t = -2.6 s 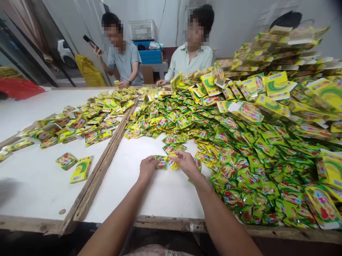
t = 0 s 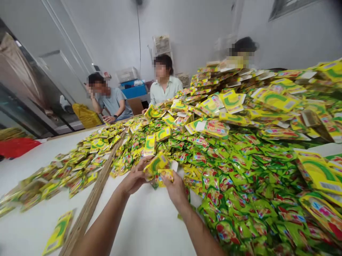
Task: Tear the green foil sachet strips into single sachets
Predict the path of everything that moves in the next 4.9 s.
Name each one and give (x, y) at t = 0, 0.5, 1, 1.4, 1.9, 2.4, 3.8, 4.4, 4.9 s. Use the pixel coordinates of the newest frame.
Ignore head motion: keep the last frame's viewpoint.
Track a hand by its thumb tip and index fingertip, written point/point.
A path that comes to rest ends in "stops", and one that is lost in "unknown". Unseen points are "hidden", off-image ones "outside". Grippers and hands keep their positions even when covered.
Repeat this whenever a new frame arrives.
yellow carton: (156, 165) (134, 207) (133, 207) (125, 218) (131, 209) (126, 210) (119, 220) (113, 226) (73, 228)
yellow carton: (150, 145) (138, 176) stops
yellow foil sachet: (166, 176) (159, 188) (161, 185) (161, 182) (159, 183) (159, 180) (147, 199) hidden hidden
left hand: (149, 175)/(153, 158) (142, 194)/(140, 189) (147, 195)/(139, 185) (128, 227)/(132, 201) (142, 212)/(143, 200) (138, 203)/(140, 202) (136, 206)/(141, 202) (138, 204)/(140, 205) unknown
right hand: (164, 177)/(163, 173) (155, 188)/(156, 184) unknown

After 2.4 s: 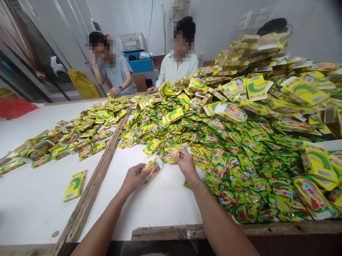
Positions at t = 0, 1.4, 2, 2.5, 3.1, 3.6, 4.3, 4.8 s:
yellow carton: (151, 170) (148, 176) (145, 180) (108, 177) (63, 175) (63, 175) hidden hidden
yellow carton: hidden hidden hidden hidden (158, 170) (154, 173) (150, 179) (151, 180)
yellow foil sachet: (172, 153) (160, 167) hidden hidden hidden hidden hidden hidden
yellow foil sachet: hidden hidden hidden hidden hidden (180, 158) (166, 161) (160, 170)
right hand: (171, 154)/(172, 153) (159, 164)/(161, 165) (152, 175)/(152, 176) (174, 158)/(176, 146) (186, 162)/(185, 156) (183, 161)/(179, 156) (166, 162)/(171, 164) (175, 174)/(178, 168)

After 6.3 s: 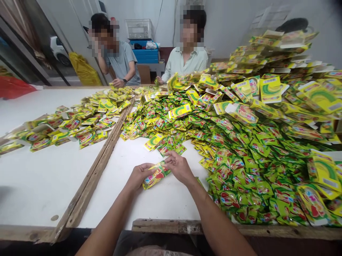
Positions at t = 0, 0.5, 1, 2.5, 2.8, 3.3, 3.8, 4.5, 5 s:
yellow carton: (154, 142) (154, 142) (154, 142) (142, 176) (141, 188) (148, 185) (150, 197) (150, 190) (143, 188)
green foil sachet: hidden hidden hidden (173, 173) (178, 169) (166, 172) (164, 182) (163, 173) (156, 171)
left hand: (157, 170)/(156, 168) (158, 168)/(158, 166) (91, 150)/(81, 149) (136, 179)/(137, 174) (139, 196)/(142, 179) (153, 192)/(147, 183) (155, 188)/(157, 185) (155, 180)/(157, 175) (149, 178)/(149, 174)
right hand: (164, 164)/(165, 156) (155, 169)/(158, 157) (181, 151)/(179, 148) (173, 173)/(176, 171) (176, 169)/(178, 167) (165, 172)/(165, 172) (160, 179)/(163, 181) (199, 151)/(196, 148) (197, 153)/(196, 156)

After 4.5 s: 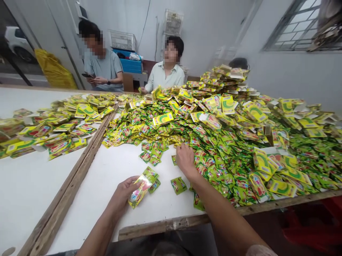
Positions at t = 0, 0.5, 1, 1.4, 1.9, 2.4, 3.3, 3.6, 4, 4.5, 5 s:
yellow carton: (139, 191) (133, 191) (132, 193) (135, 192) (136, 193) (137, 190) (51, 197) (22, 199) stops
green foil sachet: (150, 175) (143, 174) (142, 176) (145, 176) hidden hidden hidden hidden hidden hidden hidden
yellow foil sachet: hidden (175, 155) (161, 173) (152, 171) (146, 177) hidden hidden hidden hidden hidden hidden
green foil sachet: (155, 186) (155, 186) (155, 186) (155, 186) (155, 186) (155, 186) (155, 186) (155, 186) (150, 182) (138, 182) (132, 177)
yellow foil sachet: hidden hidden hidden hidden hidden hidden hidden hidden (165, 164) (161, 170) (145, 177)
left hand: (143, 182)/(144, 179) (137, 182)/(136, 178) (137, 183)/(136, 181) (139, 184)/(139, 181) (141, 185)/(142, 179) (141, 184)/(141, 177) unknown
right hand: (180, 153)/(178, 151) (179, 154)/(178, 157) (161, 171)/(166, 169) (151, 172)/(151, 169) (148, 177)/(143, 175) (148, 176)/(145, 167) (176, 162)/(173, 154) (181, 153)/(180, 152) (171, 164)/(169, 163) (159, 172)/(158, 166) (146, 177)/(150, 168)

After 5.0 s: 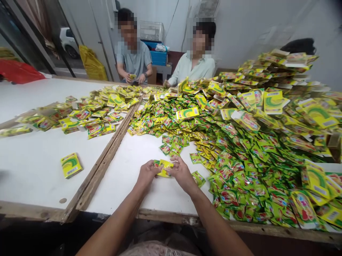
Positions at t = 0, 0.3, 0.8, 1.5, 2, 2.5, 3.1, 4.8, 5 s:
yellow carton: (188, 113) (188, 113) (193, 112) (165, 155) (159, 172) (160, 171) (164, 174) (61, 156) (61, 156)
green foil sachet: (158, 166) (164, 158) hidden hidden hidden hidden hidden hidden hidden
yellow foil sachet: (166, 169) (170, 163) (177, 158) (183, 158) (177, 166) (176, 167) (173, 164) hidden hidden
left hand: (165, 167)/(161, 166) (170, 162)/(166, 161) (188, 122)/(186, 108) (165, 151)/(161, 140) (160, 168)/(154, 168) (160, 167)/(157, 166) (168, 173)/(166, 170) (108, 148)/(102, 145) (147, 153)/(146, 153)
right hand: (167, 169)/(171, 161) (169, 161)/(167, 165) (179, 158)/(175, 158) (182, 156)/(181, 158) (175, 164)/(174, 164) (175, 165)/(173, 164) (174, 164)/(175, 159) (209, 153)/(204, 154) (204, 153)/(202, 155)

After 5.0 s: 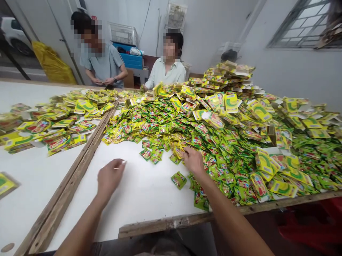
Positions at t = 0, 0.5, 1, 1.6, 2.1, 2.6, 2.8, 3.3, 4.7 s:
yellow carton: hidden hidden hidden hidden hidden hidden hidden (191, 103) (173, 111)
yellow foil sachet: (179, 152) (158, 179) (148, 170) (141, 170) (139, 167) (147, 168) (153, 160) hidden hidden
green foil sachet: hidden hidden hidden (156, 156) (153, 159) (150, 163) (156, 156) (159, 156) (160, 155)
left hand: (126, 161)/(125, 162) (160, 180)/(154, 175) (150, 168)/(141, 168) (143, 170)/(136, 168) (141, 166)/(137, 164) (149, 166)/(145, 163) (155, 159)/(151, 155) (184, 108)/(186, 99) (173, 114)/(171, 113)
right hand: (183, 152)/(181, 155) (164, 171)/(161, 173) (178, 161)/(173, 158) (155, 156)/(154, 151) (156, 154)/(155, 154) (148, 163)/(147, 161) (157, 155)/(156, 156) (162, 156)/(160, 152) (164, 155)/(162, 150)

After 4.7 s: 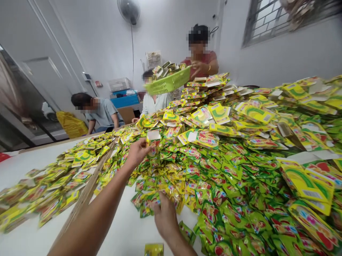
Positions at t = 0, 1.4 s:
yellow carton: (153, 144) (132, 242)
green foil sachet: (151, 203) (148, 211)
left hand: (153, 148)/(152, 146) (137, 234)/(133, 226)
right hand: (155, 201)/(154, 193) (147, 208)/(148, 203)

